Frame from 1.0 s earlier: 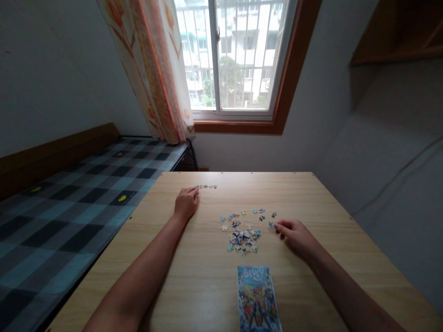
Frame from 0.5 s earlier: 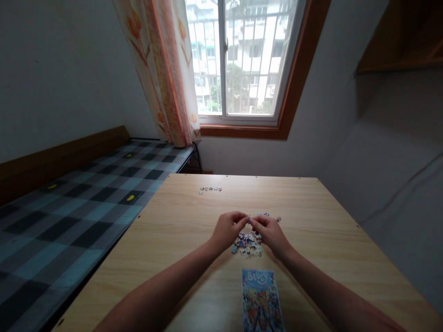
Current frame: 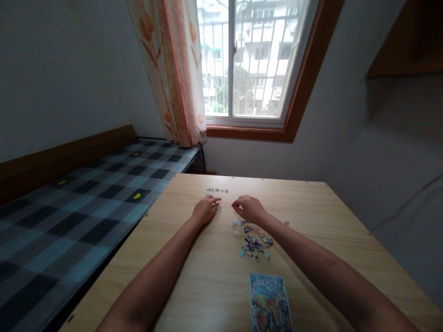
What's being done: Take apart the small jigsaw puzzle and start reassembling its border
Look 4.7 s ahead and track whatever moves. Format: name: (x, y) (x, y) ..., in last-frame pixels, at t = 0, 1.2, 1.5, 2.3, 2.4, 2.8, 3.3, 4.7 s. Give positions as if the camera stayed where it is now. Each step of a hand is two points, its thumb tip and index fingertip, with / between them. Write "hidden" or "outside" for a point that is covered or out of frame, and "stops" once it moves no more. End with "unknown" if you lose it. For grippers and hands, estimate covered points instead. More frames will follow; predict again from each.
light blue puzzle piece: (219, 207) (212, 194) stops
left hand: (216, 202)/(220, 200) (199, 197)/(201, 196) (199, 198)/(201, 196) (216, 204)/(219, 203) (227, 213)/(228, 214) (234, 229)/(227, 230) (238, 226)/(225, 227) (240, 225)/(227, 226)
right hand: (236, 207)/(232, 208) (214, 198)/(215, 200) (213, 198)/(212, 197) (250, 200)/(244, 198) (262, 216)/(256, 215) (275, 236)/(266, 231) (276, 238)/(270, 231) (276, 239)/(270, 234)

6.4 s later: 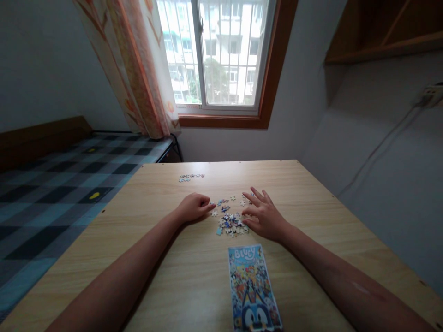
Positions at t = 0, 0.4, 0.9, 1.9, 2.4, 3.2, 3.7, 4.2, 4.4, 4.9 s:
small pale puzzle piece: hidden (244, 198) (205, 184) (193, 181) stops
small pale puzzle piece: hidden hidden hidden hidden hidden hidden (237, 217) (226, 196) (209, 180) (200, 181)
left hand: (215, 205)/(200, 210) (211, 197)/(197, 205) (166, 177)/(168, 191) (172, 178)/(173, 192) stops
right hand: (245, 221)/(243, 218) (245, 199)/(247, 201) (208, 186)/(209, 186) (197, 183)/(199, 187) (196, 184)/(197, 189) (217, 179)/(212, 180) (241, 220)/(235, 216) (228, 196)/(229, 198) (212, 180)/(211, 182) (202, 181)/(201, 182)

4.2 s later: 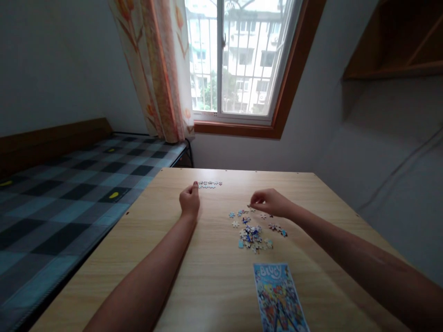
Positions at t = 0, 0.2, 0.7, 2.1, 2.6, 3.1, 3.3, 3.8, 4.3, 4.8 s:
small pale puzzle piece: (250, 206) (229, 187) (219, 188) stops
small patterned puzzle piece: hidden hidden hidden (268, 241) (265, 240) (235, 189) (229, 187) (228, 189) (228, 190) (232, 190)
right hand: (251, 206)/(251, 207) (232, 188)/(231, 190) (221, 188)/(219, 188) (273, 244)/(266, 237) (273, 244)/(267, 242) (237, 191)/(236, 193) (229, 189)/(229, 189) (230, 189)/(228, 187) (229, 190)/(229, 192) (239, 187)/(235, 188)

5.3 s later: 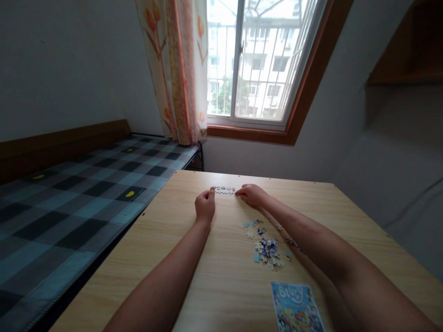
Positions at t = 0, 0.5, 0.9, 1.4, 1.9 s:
right hand: (239, 195)/(235, 196) (238, 195)/(234, 196) (237, 194)/(235, 195) (274, 213)/(269, 212) (292, 255)/(289, 259)

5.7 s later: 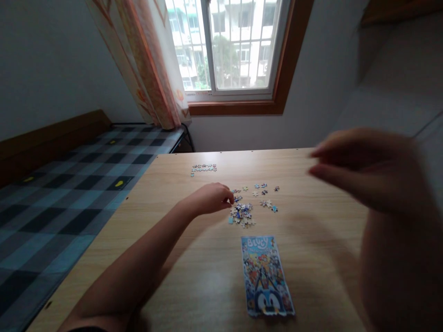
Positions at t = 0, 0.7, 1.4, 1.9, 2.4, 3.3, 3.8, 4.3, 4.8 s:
white and purple puzzle piece: hidden hidden hidden hidden (234, 198) (241, 186) (197, 183) stops
small multicolored puzzle piece: hidden hidden hidden hidden hidden hidden (255, 201) (254, 202) (248, 191)
left hand: (228, 205)/(232, 208) (230, 210)/(234, 210) (226, 208)/(228, 211) (225, 207)/(227, 210) (230, 203)/(231, 206) (240, 188)/(241, 186) (197, 181)/(193, 180) (199, 179)/(195, 181) (201, 181)/(200, 182)
right hand: (290, 172)/(283, 165) (254, 208)/(247, 205) (255, 206)/(248, 201) (254, 194)/(251, 196) (255, 196)/(254, 195) (241, 187)/(242, 188) (259, 201)/(256, 201) (259, 204)/(257, 203) (249, 192)/(252, 194)

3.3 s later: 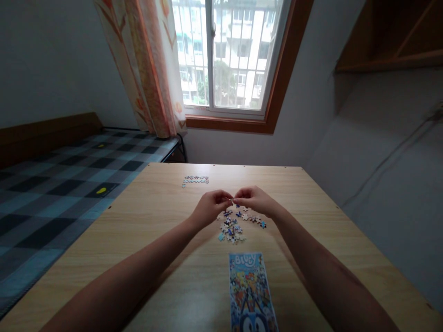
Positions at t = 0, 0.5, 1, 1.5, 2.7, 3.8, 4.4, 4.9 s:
white and purple puzzle piece: (233, 200) (189, 195) (190, 193) (193, 195) (187, 198) (188, 188) stops
small multicolored puzzle piece: hidden (246, 216) (245, 217) (239, 206) (192, 190) stops
left hand: (232, 202)/(233, 200) (189, 193)/(185, 192) (191, 191)/(187, 193) (194, 193)/(192, 194) (165, 185)/(170, 185) (186, 190)/(190, 187) (186, 190)/(190, 187) (201, 197)/(202, 199)
right hand: (233, 201)/(234, 203) (250, 216)/(247, 216) (250, 220)/(248, 219) (240, 207)/(244, 209) (195, 191)/(191, 193) (198, 190)/(195, 190) (197, 190)/(195, 191) (223, 198)/(219, 196)

